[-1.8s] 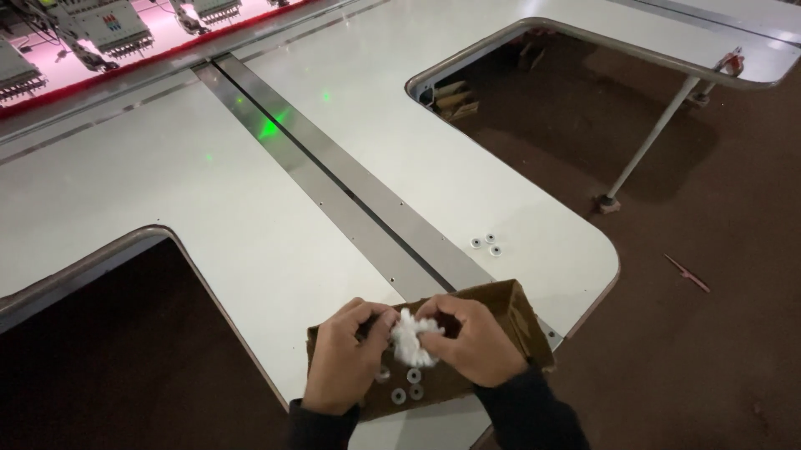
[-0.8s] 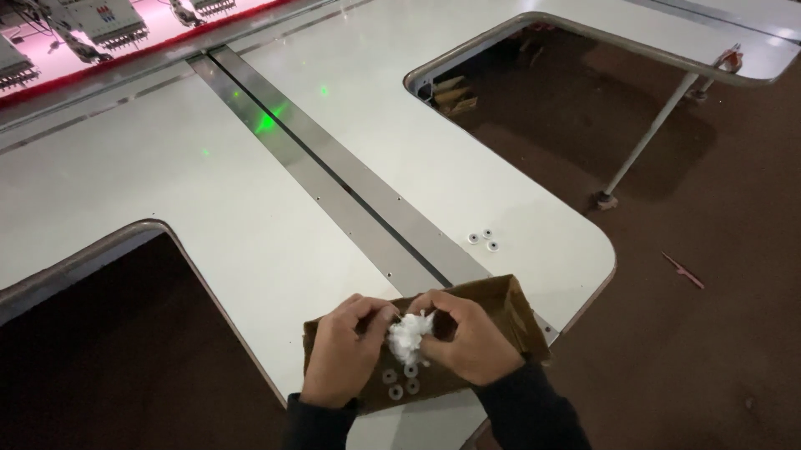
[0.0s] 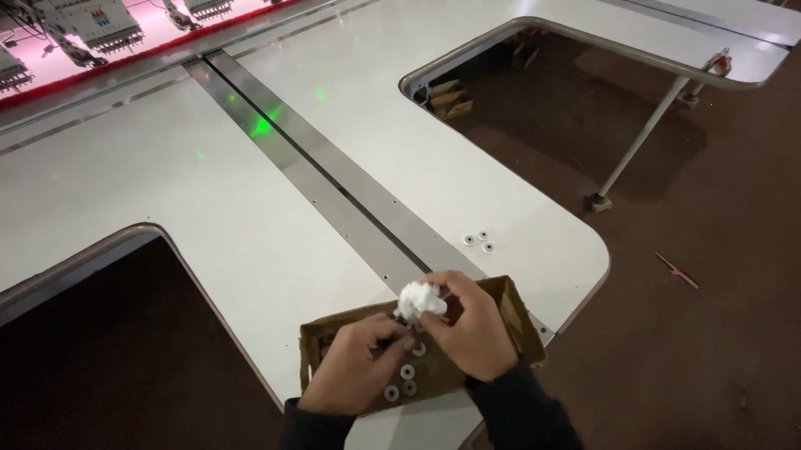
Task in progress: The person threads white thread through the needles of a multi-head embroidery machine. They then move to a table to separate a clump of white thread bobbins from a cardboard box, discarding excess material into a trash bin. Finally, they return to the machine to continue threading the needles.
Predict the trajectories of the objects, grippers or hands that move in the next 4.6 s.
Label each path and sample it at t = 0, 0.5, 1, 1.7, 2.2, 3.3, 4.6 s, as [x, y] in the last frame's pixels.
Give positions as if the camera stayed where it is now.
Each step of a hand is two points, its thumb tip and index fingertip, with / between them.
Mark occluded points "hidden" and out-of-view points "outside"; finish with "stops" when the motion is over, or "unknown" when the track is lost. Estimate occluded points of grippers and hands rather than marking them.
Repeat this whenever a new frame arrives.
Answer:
clump of white thread: [419, 301] [398, 309] [394, 323] [427, 448] outside hidden hidden
left hand: [407, 337]/[413, 342] [405, 329]/[401, 295] [395, 338]/[396, 299] outside outside unknown
right hand: [415, 315]/[416, 293] [419, 323]/[408, 294] [390, 337]/[383, 294] [421, 444]/[395, 444] outside unknown

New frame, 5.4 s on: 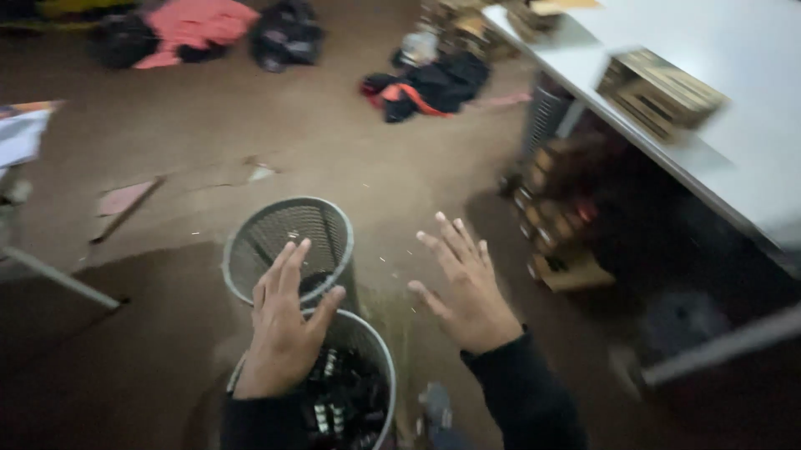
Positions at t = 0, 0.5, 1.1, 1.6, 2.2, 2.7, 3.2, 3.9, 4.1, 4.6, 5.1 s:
left hand: [338, 292]/[307, 243] [643, 393]/[635, 322] unknown
right hand: [415, 287]/[419, 239] outside unknown

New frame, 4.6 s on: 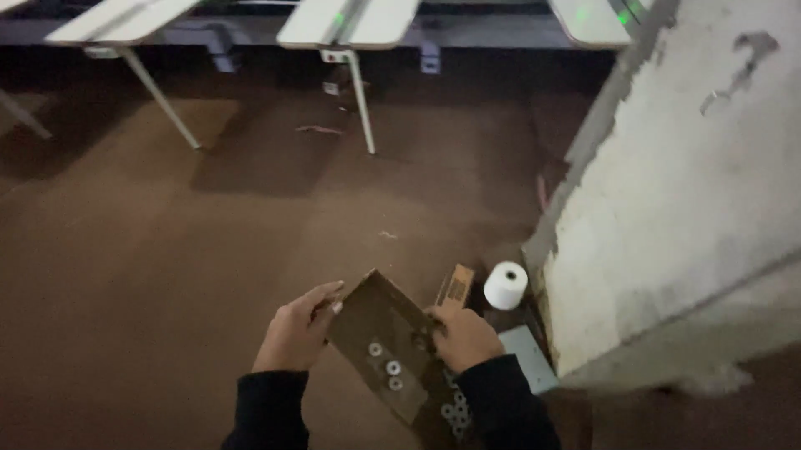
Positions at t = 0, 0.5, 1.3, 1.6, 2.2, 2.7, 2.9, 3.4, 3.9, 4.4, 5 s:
open cardboard box of bobbins: [400, 360] [428, 387] outside outside outside hidden hidden hidden hidden hidden hidden
left hand: [336, 308]/[341, 290] [393, 325]/[396, 313] [551, 363]/[539, 360] [724, 434]/[695, 427] outside outside unknown
right hand: [439, 334]/[429, 326] [481, 381]/[473, 367] [661, 427]/[671, 413] outside outside unknown

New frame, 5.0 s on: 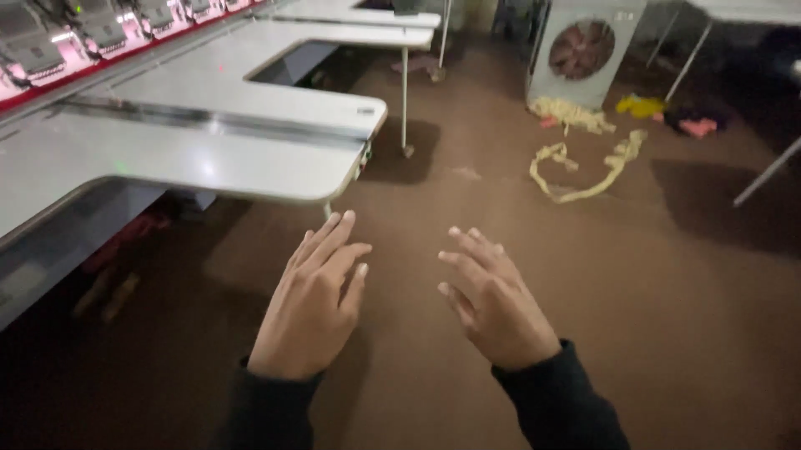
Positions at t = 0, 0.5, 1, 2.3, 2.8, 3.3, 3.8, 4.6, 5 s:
left hand: [360, 271]/[369, 255] [420, 113]/[423, 105] [408, 45]/[404, 33] outside outside outside outside [203, 4]/[198, 7] [204, 4]/[201, 4]
right hand: [444, 292]/[439, 262] [462, 128]/[457, 109] [437, 55]/[432, 39] outside outside outside [225, 0]/outside [208, 7]/[206, 12] [209, 7]/[210, 12]

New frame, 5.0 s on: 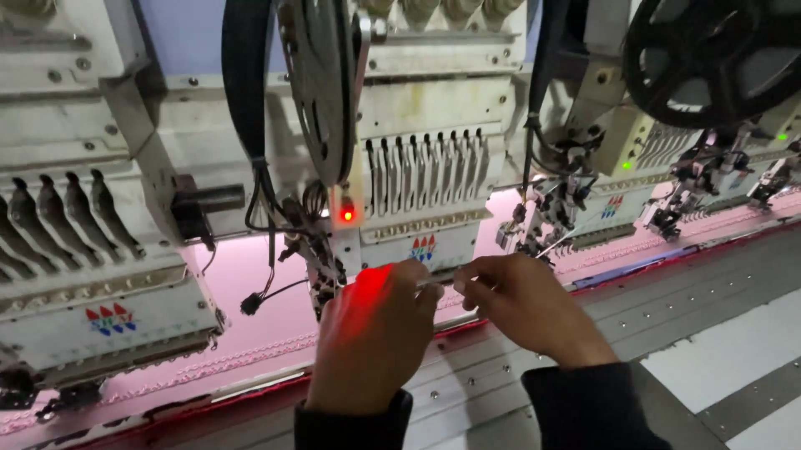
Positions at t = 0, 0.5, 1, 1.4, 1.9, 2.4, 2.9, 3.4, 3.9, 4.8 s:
thin white thread strand: hidden [437, 227] [431, 221] [439, 227] [438, 231] [444, 234] [446, 260] [437, 267] [443, 258] [447, 224]
left hand: [429, 288]/[412, 284] [424, 234]/[432, 239] [417, 235]/[425, 248] [417, 237]/[423, 249] [427, 227]/[434, 223] [430, 260]/[460, 259] [446, 235]/[417, 286] [425, 271]/[433, 307] [444, 259]/[440, 250] [434, 230]/[446, 226]
right hand: [460, 281]/[456, 295] [442, 223]/[441, 210] [436, 207]/[436, 217] [453, 218]/[457, 231] [443, 247]/[437, 259] [463, 236]/[439, 236] [456, 276]/[443, 307] [441, 271]/[409, 252] [462, 260]/[446, 258] [461, 221]/[452, 216]

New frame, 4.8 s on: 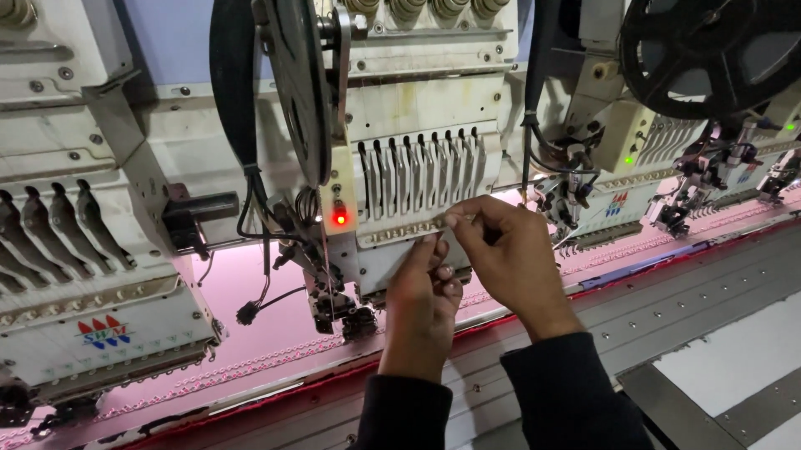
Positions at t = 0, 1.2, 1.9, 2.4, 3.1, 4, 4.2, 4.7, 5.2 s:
thin white thread strand: [443, 228] [445, 228] [446, 231] [444, 264] [446, 276] [444, 277] [443, 277] [440, 288] [440, 318]
left hand: [431, 234]/[443, 230] [426, 234]/[436, 241] [426, 232]/[437, 236] [453, 278]/[454, 294] [439, 303]/[431, 305] [439, 294]/[439, 305] [438, 299]/[431, 310] [440, 306]/[435, 310] [437, 341]/[431, 347]
right hand: [456, 224]/[446, 219] [454, 222]/[449, 220] [451, 227]/[447, 222] [457, 260]/[432, 253] [449, 275]/[444, 282] [448, 276]/[443, 278] [447, 274]/[442, 279] [440, 283]/[439, 288] [444, 300]/[440, 309]

